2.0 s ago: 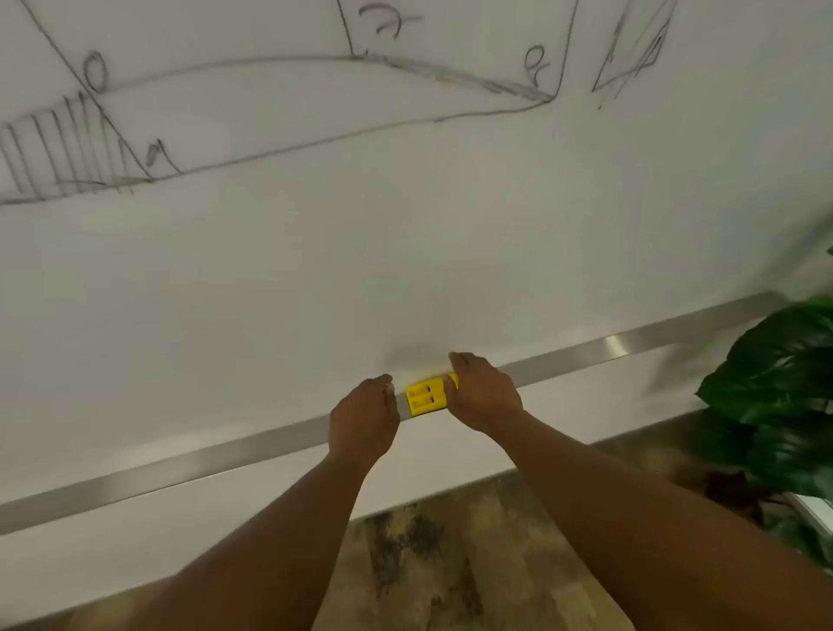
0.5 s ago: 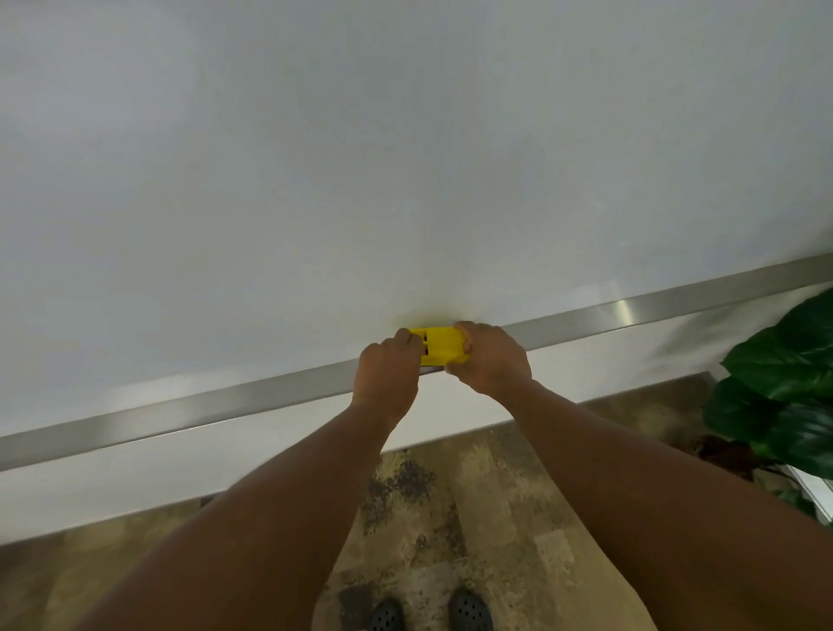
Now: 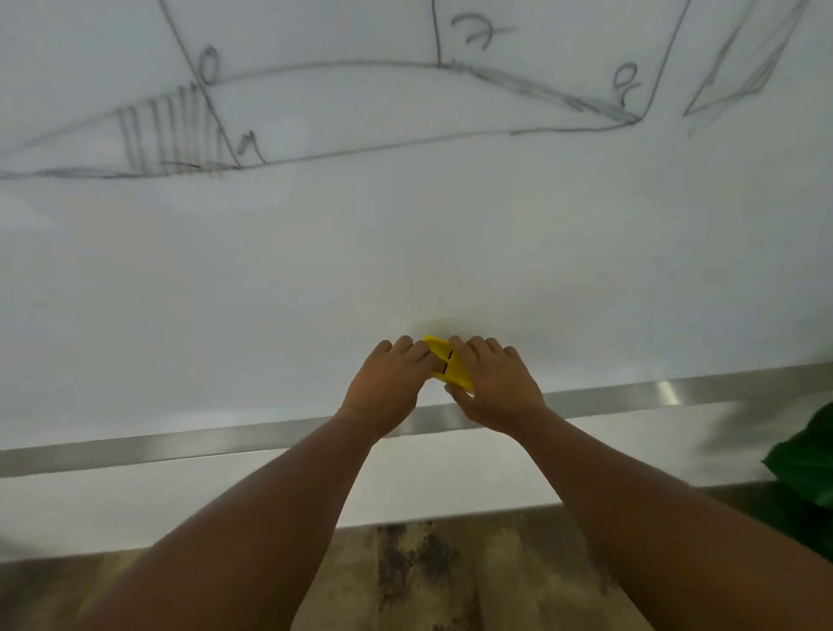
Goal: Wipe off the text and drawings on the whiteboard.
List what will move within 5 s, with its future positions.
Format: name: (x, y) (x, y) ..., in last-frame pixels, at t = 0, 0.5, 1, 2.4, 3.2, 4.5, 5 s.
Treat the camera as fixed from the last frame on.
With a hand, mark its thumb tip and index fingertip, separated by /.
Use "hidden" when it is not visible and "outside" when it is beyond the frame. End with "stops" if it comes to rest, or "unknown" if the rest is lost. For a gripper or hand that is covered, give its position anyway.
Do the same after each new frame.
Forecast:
yellow whiteboard eraser: (446, 363) (356, 252) outside hidden hidden outside hidden
left hand: (408, 381)/(428, 370) (283, 220)/(275, 191) outside unknown
right hand: (450, 386)/(456, 344) (344, 282)/(345, 224) outside unknown

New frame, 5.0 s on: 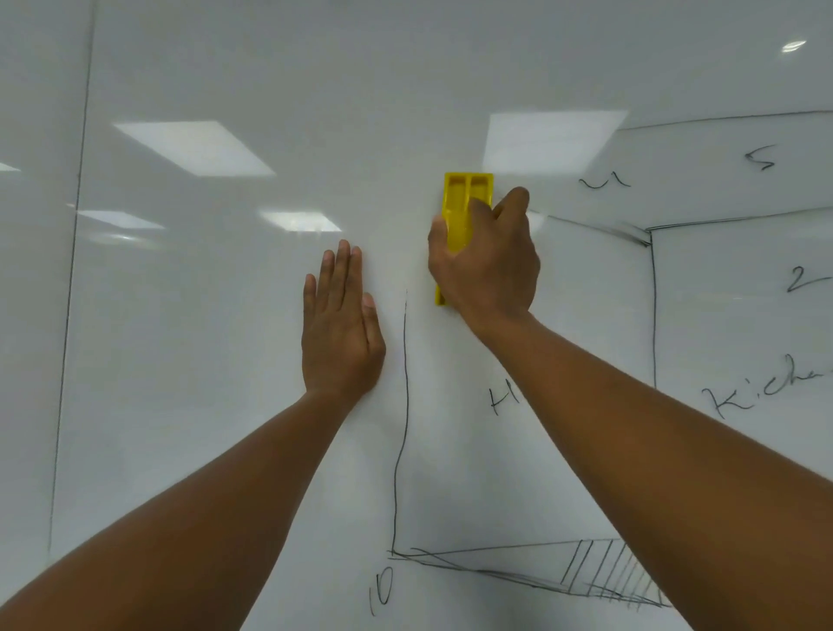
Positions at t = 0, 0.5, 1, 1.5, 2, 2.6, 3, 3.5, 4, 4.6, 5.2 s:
yellow whiteboard eraser: (465, 234) (404, 342) (472, 274) (465, 325) (427, 421) (418, 496) (409, 481) (387, 566) outside (442, 604) (468, 573)
left hand: (360, 297)/(348, 249) (359, 312)/(347, 267) (357, 322)/(347, 275) (356, 326)/(346, 281) (353, 338)/(346, 293) (352, 346)/(345, 301) (350, 352)/(344, 307) (349, 368)/(341, 322) (346, 376)/(337, 330) (346, 381)/(337, 336) (394, 380)/(383, 331)
right hand: (444, 219)/(475, 222) (384, 342)/(415, 317) (448, 265)/(481, 254) (444, 332)/(472, 306) (429, 440)/(426, 402) (429, 523)/(415, 481) (415, 513)/(403, 467) (409, 595)/(389, 558) outside/(407, 628) (480, 626)/(451, 596) (504, 603)/(472, 567)

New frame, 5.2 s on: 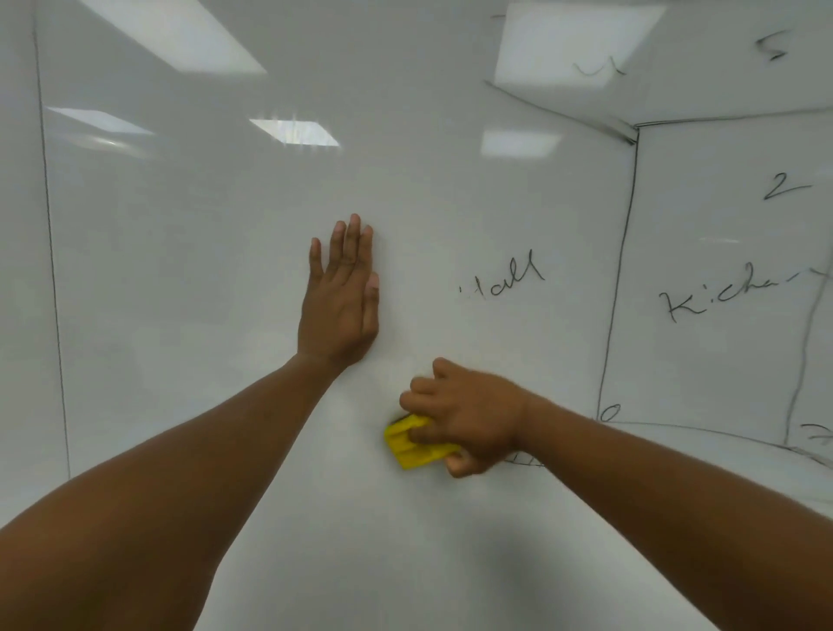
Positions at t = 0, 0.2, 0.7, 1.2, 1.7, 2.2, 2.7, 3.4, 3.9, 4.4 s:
yellow whiteboard eraser: (427, 440) (448, 381) (484, 335) (553, 234) (463, 451) (455, 468) (490, 437) (533, 429) (575, 384) (575, 483)
left hand: (369, 273)/(360, 224) (396, 254)/(392, 205) (413, 251)/(410, 202) (412, 254)/(409, 203) (412, 256)/(407, 208) (411, 258)/(407, 211) (424, 273)/(416, 226) (514, 268)/(512, 218) (515, 274)/(511, 225) (517, 276)/(509, 228)
right hand: (454, 462)/(430, 435) (460, 408)/(440, 371) (484, 360)/(472, 320) (535, 255)/(553, 214) (478, 469)/(459, 441) (476, 488)/(457, 463) (500, 465)/(479, 431) (537, 455)/(520, 417) (578, 406)/(567, 366) (600, 508)/(567, 478)

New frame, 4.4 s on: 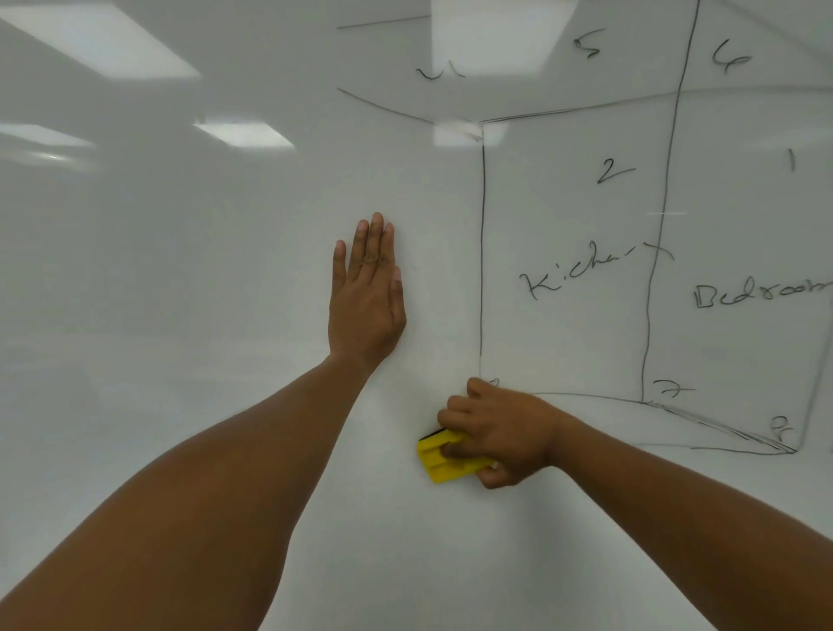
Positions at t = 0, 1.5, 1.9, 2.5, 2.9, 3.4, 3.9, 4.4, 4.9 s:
yellow whiteboard eraser: (461, 454) (504, 428) (512, 251) (519, 183) (466, 201) (448, 166) (504, 125) (467, 96) (368, 111)
left hand: (390, 269)/(380, 224) (409, 285)/(396, 241) (409, 286)/(396, 240) (406, 242)/(400, 193) (401, 229)/(399, 180) (358, 188)/(351, 137) (358, 190)/(351, 141) (358, 192)/(351, 143) (357, 194)/(348, 149)
right hand: (481, 473)/(454, 450) (527, 444)/(502, 423) (507, 276)/(512, 241) (506, 204)/(524, 174) (459, 223)/(473, 186) (436, 186)/(455, 148) (484, 114)/(521, 106) (445, 96)/(479, 60) (350, 122)/(366, 78)

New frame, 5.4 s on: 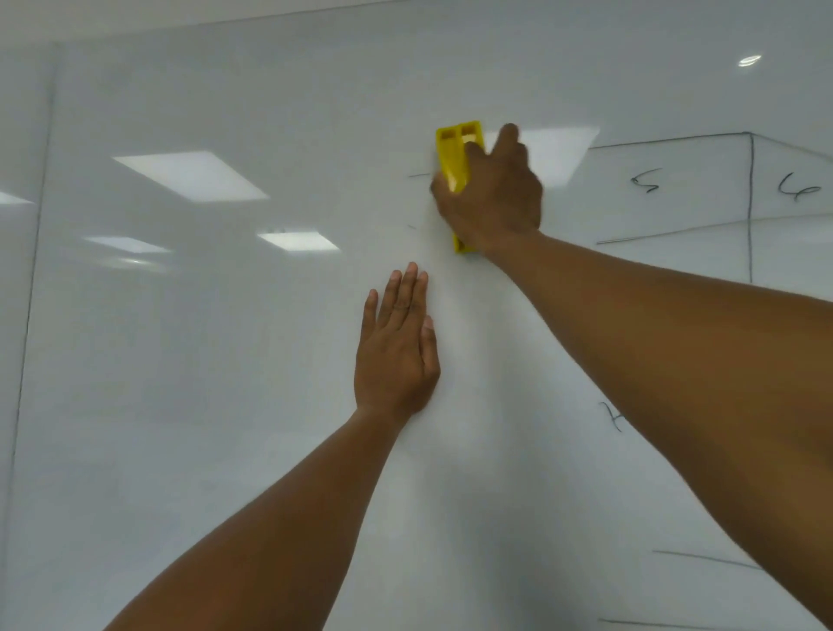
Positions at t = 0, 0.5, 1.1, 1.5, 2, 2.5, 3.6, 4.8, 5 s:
yellow whiteboard eraser: (463, 181) (441, 201) (465, 222) (673, 187) (580, 213) (743, 185) (731, 158) (718, 233) (620, 266)
left hand: (421, 318)/(417, 272) (420, 324)/(412, 278) (419, 325)/(412, 280) (420, 326)/(411, 281) (499, 285)/(489, 238) (560, 266)/(550, 218) (559, 270)/(541, 224) (548, 271)/(523, 226) (539, 275)/(512, 233)
right hand: (441, 173)/(474, 152) (429, 216)/(449, 182) (458, 242)/(471, 204) (654, 170)/(696, 166) (565, 222)/(585, 184) (727, 166)/(763, 164) (711, 141)/(744, 128) (699, 220)/(735, 207) (612, 284)/(625, 243)

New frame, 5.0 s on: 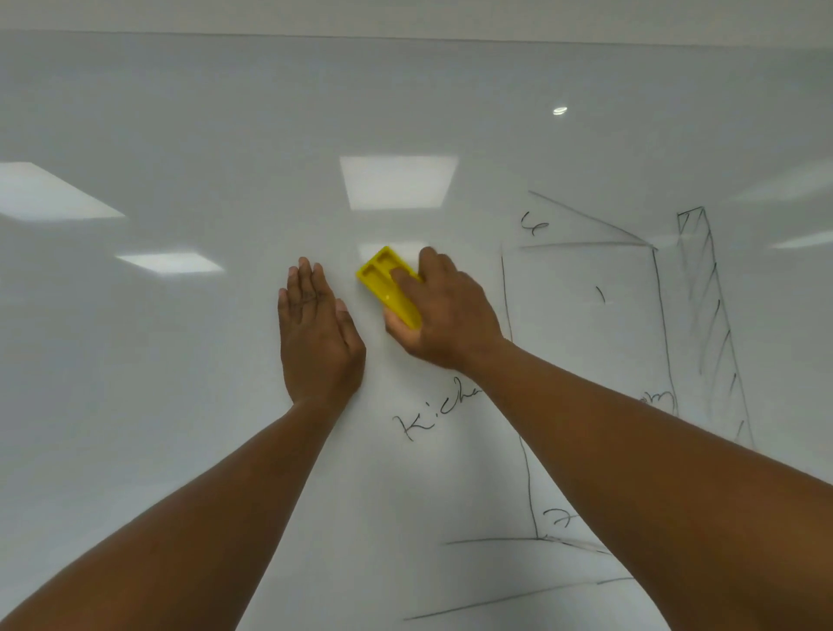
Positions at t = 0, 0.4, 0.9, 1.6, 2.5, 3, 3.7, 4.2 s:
yellow whiteboard eraser: (400, 293) (480, 272) (427, 334) (521, 310) (493, 379) (423, 437) (538, 352) (459, 434)
left hand: (331, 304)/(307, 265) (336, 312)/(316, 269) (338, 313)/(318, 272) (337, 313)/(318, 271) (337, 314)/(318, 273) (336, 318)/(319, 277) stops
right hand: (392, 309)/(404, 271) (461, 267)/(491, 251) (418, 352)/(432, 310) (501, 305)/(532, 288) (476, 385)/(504, 355) (422, 456)/(422, 407) (520, 345)/(551, 330) (456, 452)/(455, 404)

